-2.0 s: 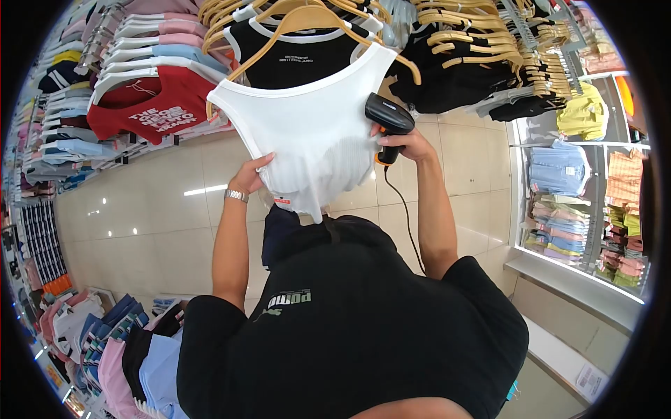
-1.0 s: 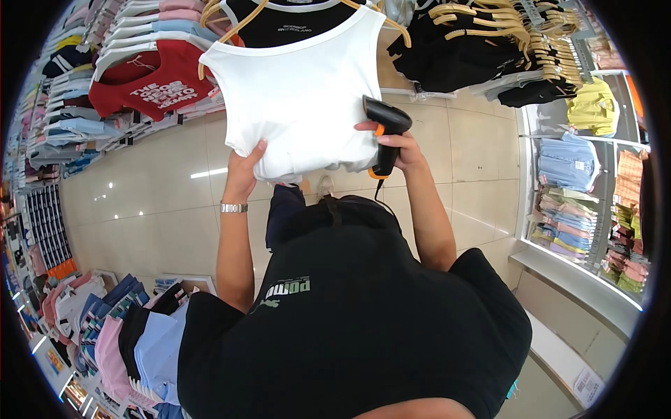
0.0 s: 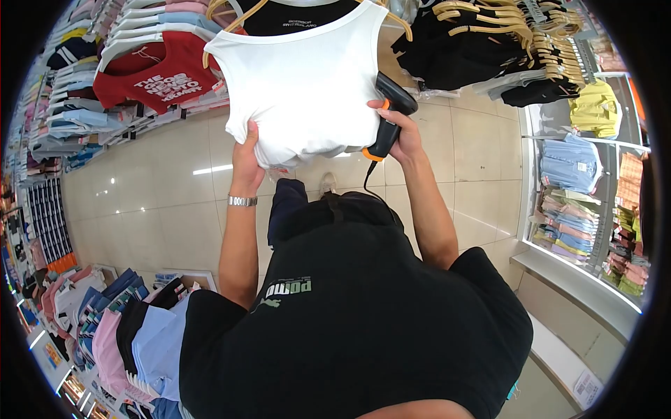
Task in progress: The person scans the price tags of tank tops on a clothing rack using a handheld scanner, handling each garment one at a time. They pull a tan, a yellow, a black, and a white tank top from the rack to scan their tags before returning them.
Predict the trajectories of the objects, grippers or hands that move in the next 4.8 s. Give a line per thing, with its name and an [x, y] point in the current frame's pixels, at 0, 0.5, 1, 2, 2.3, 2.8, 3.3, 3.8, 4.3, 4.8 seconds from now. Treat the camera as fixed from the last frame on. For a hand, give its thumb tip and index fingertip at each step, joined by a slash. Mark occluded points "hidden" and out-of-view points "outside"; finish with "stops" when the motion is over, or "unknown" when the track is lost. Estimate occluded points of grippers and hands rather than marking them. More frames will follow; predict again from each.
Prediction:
black handheld barcode scanner: [393, 103] [393, 126] [388, 132] [392, 130] [390, 130] [410, 116] [390, 119] [363, 133] [354, 155] [338, 155]
white tank top on wooden hanger: [302, 92] [308, 105] [308, 102] [315, 102] [315, 103] [315, 102] [314, 99] [284, 83] [294, 84] [289, 81]
left hand: [252, 122]/[259, 112] [280, 160]/[278, 143] [279, 166]/[277, 159] [278, 168]/[283, 159] [272, 167]/[272, 164] [248, 158]/[246, 153] [267, 146]/[278, 144] [284, 129]/[294, 129] [284, 125]/[290, 123] [286, 115]/[292, 111]
right hand: [385, 111]/[372, 104] [389, 145]/[375, 129] [382, 153]/[373, 134] [378, 156]/[376, 129] [383, 154]/[385, 139] [396, 140]/[397, 124] [378, 138]/[383, 132] [355, 151]/[364, 149] [350, 176]/[346, 171] [333, 179]/[336, 176]

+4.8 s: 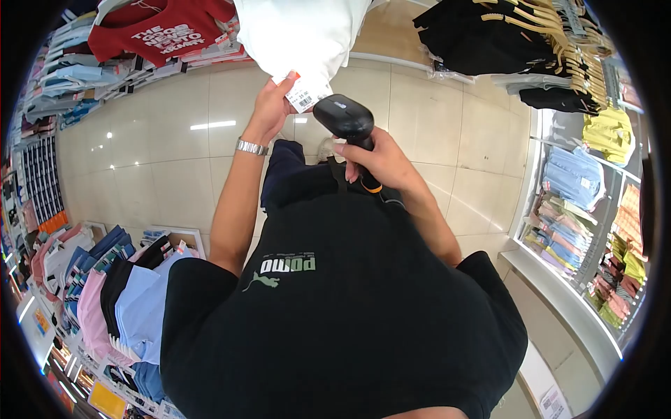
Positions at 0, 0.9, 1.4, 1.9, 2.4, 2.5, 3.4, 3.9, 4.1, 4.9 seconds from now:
black handheld barcode scanner: [346, 122] [339, 135] [336, 137] [334, 138] [332, 138] [332, 138] [338, 107] [374, 14] outside outside
white tank top on wooden hanger: [300, 36] [303, 37] [303, 37] [305, 36] [305, 37] [305, 37] [303, 18] outside outside outside
left hand: [292, 72]/[299, 69] [298, 78]/[299, 72] [297, 78]/[299, 73] [275, 74]/[304, 74] [275, 76]/[302, 77] [275, 76]/[302, 77] [287, 84]/[292, 82] [263, 28]/[248, 11] outside outside
right hand: [337, 147]/[341, 144] [332, 164]/[338, 157] [329, 166]/[337, 158] [328, 167]/[337, 163] [327, 166]/[334, 161] [325, 168]/[334, 162] [331, 137]/[338, 120] [349, 38]/[360, 31] [341, 1]/outside outside

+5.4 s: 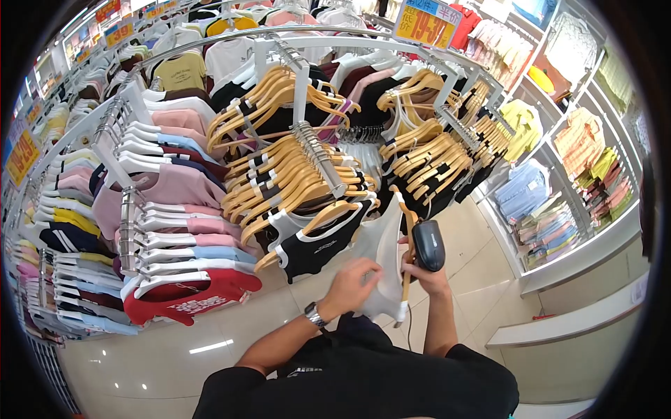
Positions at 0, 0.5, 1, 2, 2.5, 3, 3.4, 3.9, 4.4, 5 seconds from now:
black handheld barcode scanner: [427, 246] [470, 215] [484, 180] [368, 168] [359, 163] [354, 172] [356, 184] [364, 179] [376, 172] [389, 183]
white tank top on wooden hanger: [383, 257] [412, 235] [431, 206] [361, 212] [354, 205] [339, 217] [341, 217] [326, 223] stops
black white-trimmed tank top on hanger: [320, 246] [335, 224] [341, 239] [347, 241] [346, 235] [343, 234] [338, 227] stops
white tank top on wooden hanger: [288, 223] [288, 223] [288, 223] [288, 223] [288, 223] [288, 223] [288, 223] [288, 223] [318, 201] [336, 202]
left hand: [378, 273]/[377, 266] [329, 211]/[320, 198] [334, 217]/[334, 211] [336, 220]/[335, 211] [340, 220]/[337, 211] [335, 219]/[333, 209] [337, 218]/[335, 205] [315, 213]/[309, 203] [310, 200]/[304, 192] [312, 200]/[314, 189]
right hand: [405, 270]/[411, 251] [459, 236]/[456, 219] [488, 202]/[463, 189] [389, 185]/[361, 184] [380, 177]/[354, 183] [362, 199]/[339, 179] [352, 207]/[344, 191] [357, 201]/[347, 181] [364, 189]/[366, 178] [381, 198]/[384, 191]

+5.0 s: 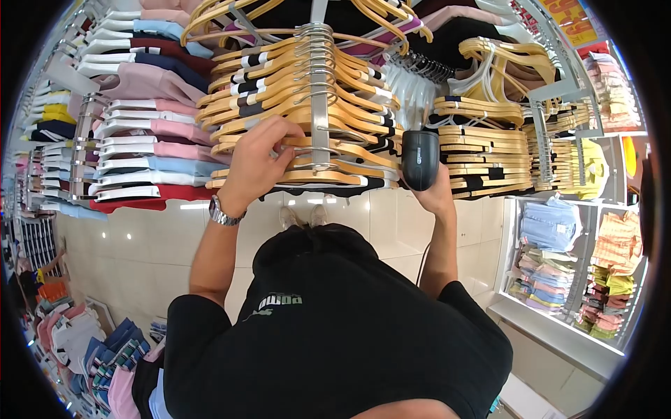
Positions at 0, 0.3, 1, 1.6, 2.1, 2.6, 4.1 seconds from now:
black handheld barcode scanner: [420, 159] [436, 171] [439, 175] [424, 159] [452, 201] [483, 257] [421, 215]
white tank top on wooden hanger: [315, 171] [315, 171] [333, 180] [337, 190] [328, 180] [329, 174] hidden
black white-trimmed tank top on hanger: [317, 189] [317, 189] [336, 200] [331, 219] [327, 201] [325, 198] [316, 204]
white tank top on wooden hanger: [330, 158] [350, 165] [356, 174] [355, 176] [388, 194] [421, 234] [298, 267]
left hand: [291, 148]/[298, 134] [283, 153]/[288, 147] [331, 183]/[309, 167] [325, 187]/[310, 178] [317, 176]/[307, 168] [320, 172]/[309, 163] [242, 235]/[237, 222]
right hand: [400, 172]/[408, 166] [412, 183]/[422, 177] [416, 191]/[425, 184] [405, 183]/[414, 172] [433, 217]/[442, 210] [462, 264]/[469, 261] [397, 243]/[407, 226]

